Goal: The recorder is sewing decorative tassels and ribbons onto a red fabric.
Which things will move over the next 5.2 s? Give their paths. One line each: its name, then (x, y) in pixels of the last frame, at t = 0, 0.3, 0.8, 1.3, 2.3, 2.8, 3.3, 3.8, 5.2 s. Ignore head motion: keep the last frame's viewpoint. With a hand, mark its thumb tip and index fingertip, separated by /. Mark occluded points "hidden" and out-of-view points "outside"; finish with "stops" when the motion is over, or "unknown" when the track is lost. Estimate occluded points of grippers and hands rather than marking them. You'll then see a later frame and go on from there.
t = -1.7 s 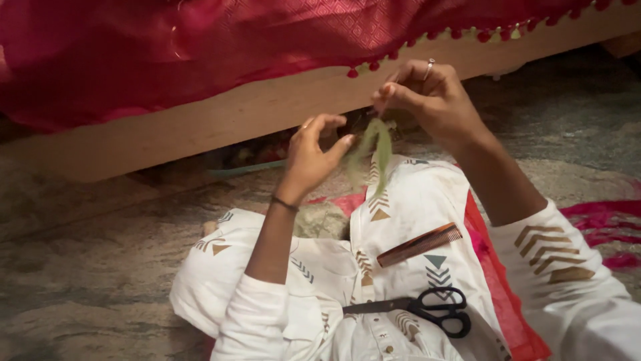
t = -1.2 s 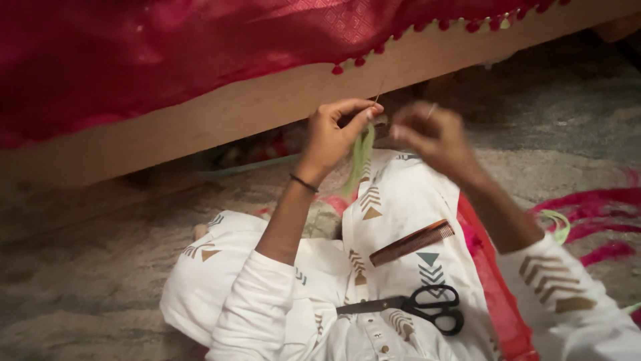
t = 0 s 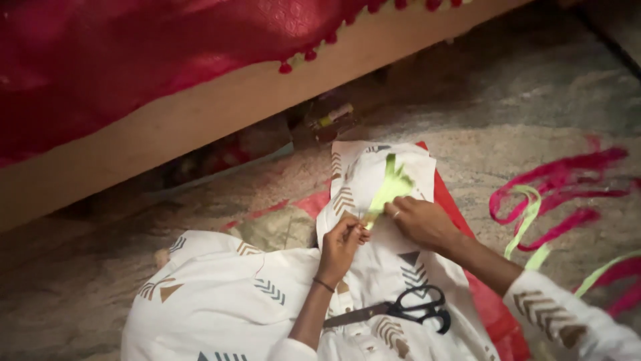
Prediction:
light green thread bundle on a needle: (389, 190) (387, 191) (370, 207) (366, 208) (407, 158) (398, 171) (380, 192) (370, 200) (365, 206)
brown comb: (386, 212) (379, 213) (399, 182) (393, 190) (483, 155) (411, 195) (395, 188) (388, 205) (408, 172)
left hand: (359, 228)/(364, 227) (354, 232)/(360, 230) (338, 241)/(343, 239) (331, 242)/(337, 239) (436, 113)/(444, 99) (380, 193)/(386, 192) (354, 222)/(360, 223) (340, 230)/(347, 230) (329, 241)/(336, 238)
right hand: (410, 195)/(405, 191) (411, 201)/(404, 191) (424, 172)/(419, 165) (414, 179)/(405, 166) (474, 166)/(473, 173) (432, 183)/(429, 184) (403, 201)/(400, 193) (412, 191)/(406, 182) (414, 183)/(413, 181)

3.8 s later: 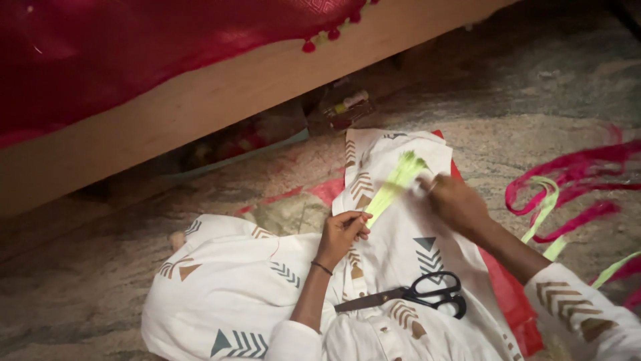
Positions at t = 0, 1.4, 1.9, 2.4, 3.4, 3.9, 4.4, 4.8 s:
light green thread bundle on a needle: (393, 188) (387, 194) (383, 199) (383, 198) (329, 187) (318, 174) (377, 123) (349, 151)
brown comb: (415, 191) (435, 158) (441, 162) (401, 277) stops
left hand: (362, 218)/(369, 218) (351, 228)/(358, 227) (345, 229)/(351, 227) (354, 202)/(358, 201) (320, 175)/(321, 176) (297, 156)/(301, 156) (335, 196)/(335, 193) (290, 76)/(295, 80)
right hand: (437, 179)/(430, 170) (439, 171)/(437, 169) (446, 170)/(443, 176) (353, 200)/(352, 190) (326, 143)/(323, 146) (310, 117)/(309, 123) (408, 22)/(399, 22) (339, 120)/(336, 115)

